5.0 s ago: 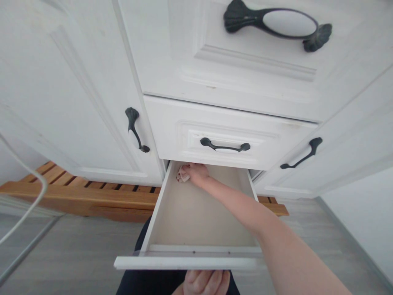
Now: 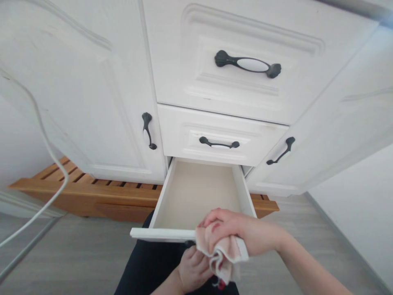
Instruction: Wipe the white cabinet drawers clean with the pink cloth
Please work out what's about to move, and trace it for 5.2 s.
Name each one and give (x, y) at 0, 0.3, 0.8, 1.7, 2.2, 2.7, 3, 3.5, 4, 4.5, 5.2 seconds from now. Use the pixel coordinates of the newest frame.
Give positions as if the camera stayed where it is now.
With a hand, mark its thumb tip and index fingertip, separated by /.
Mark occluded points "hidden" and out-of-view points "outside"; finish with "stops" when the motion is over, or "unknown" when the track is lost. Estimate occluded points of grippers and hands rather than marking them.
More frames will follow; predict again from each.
pink patterned cloth: (222, 254) (297, 264) (261, 224) (226, 175) (170, 165) (210, 180) (236, 189) (170, 170) (159, 181) (197, 192) (242, 178)
white drawer with black handle: (203, 240) (206, 239) (207, 199) (207, 175) stops
left hand: (214, 263)/(219, 258) (214, 257)/(221, 252) (212, 216)/(219, 208) (190, 217)/(198, 204) (184, 218)/(186, 212) stops
right hand: (219, 262)/(209, 255) (290, 263)/(283, 256) (267, 222)/(270, 212) (228, 174)/(229, 164) (154, 170)/(152, 168) (213, 182)/(204, 173) (239, 189)/(234, 179) (170, 171)/(158, 164) (157, 181)/(153, 177) (198, 192)/(190, 192) (240, 180)/(235, 175)

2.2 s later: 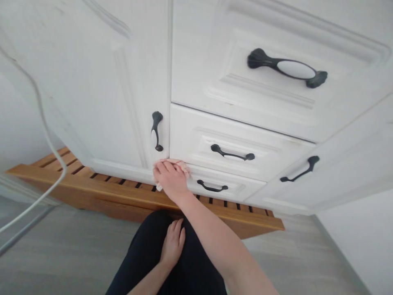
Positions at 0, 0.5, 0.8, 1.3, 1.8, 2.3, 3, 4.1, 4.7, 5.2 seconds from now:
pink patterned cloth: (174, 170) (215, 191) (242, 204) (174, 176) (160, 186) (199, 202) (250, 193) (256, 284) (258, 285) (259, 287)
left hand: (182, 228)/(184, 221) (183, 228)/(185, 221) (184, 228)/(185, 221) (183, 229)/(184, 222) (182, 228)/(184, 222) (182, 229)/(184, 222) (183, 229)/(184, 223) (202, 258)/(204, 243) (248, 292)/(245, 262) (234, 263)/(228, 249)
right hand: (157, 175)/(154, 171) (218, 193)/(209, 182) (246, 205)/(241, 193) (174, 177)/(162, 168) (158, 186)/(154, 180) (200, 201)/(192, 200) (248, 194)/(242, 189) (265, 280)/(257, 268) (282, 282)/(258, 261) (298, 284)/(268, 266)

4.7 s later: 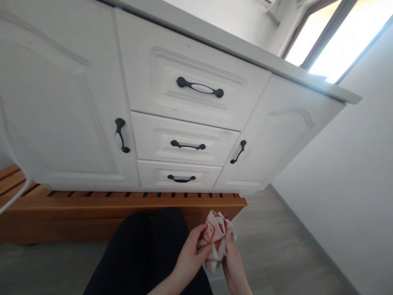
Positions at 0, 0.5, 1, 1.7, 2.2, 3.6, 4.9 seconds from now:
pink patterned cloth: (215, 238) (215, 238) (214, 249) (209, 228) (210, 233) (210, 233) (221, 222)
left hand: (207, 243)/(207, 227) (195, 226)/(195, 223) (210, 233)/(206, 236) (213, 242)/(216, 235) (210, 252)/(212, 228) (205, 223)/(209, 213) (216, 230)/(225, 222)
right hand: (228, 228)/(216, 223) (237, 226)/(223, 224) (225, 229)/(217, 227) (226, 227)/(207, 224) (217, 236)/(210, 225) (221, 236)/(216, 234) (223, 224)/(216, 219)

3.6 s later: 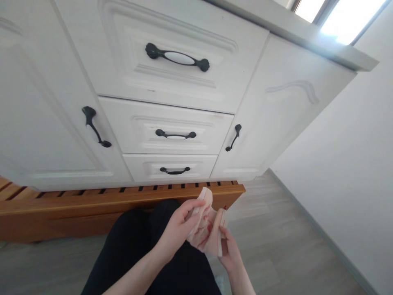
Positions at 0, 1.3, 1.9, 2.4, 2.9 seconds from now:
pink patterned cloth: (206, 224) (218, 212) (214, 219) (202, 228) (197, 226)
left hand: (199, 216)/(204, 205) (213, 221)/(222, 212) (207, 223)/(203, 209) (209, 223)/(208, 215) (202, 215)/(205, 215)
right hand: (219, 225)/(214, 223) (220, 214)/(213, 209) (215, 219)/(211, 213) (205, 222)/(205, 213) (216, 227)/(217, 208)

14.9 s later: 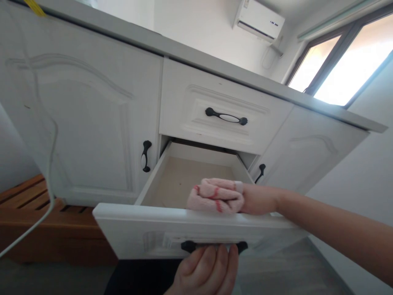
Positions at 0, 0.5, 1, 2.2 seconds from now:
pink patterned cloth: (216, 197) (251, 209) (290, 223) hidden
white drawer with black handle: (212, 242) (213, 240) (213, 234) (207, 167)
left hand: (228, 258)/(234, 250) (231, 252)/(234, 250) (219, 252)/(225, 253) (201, 186)/(211, 171)

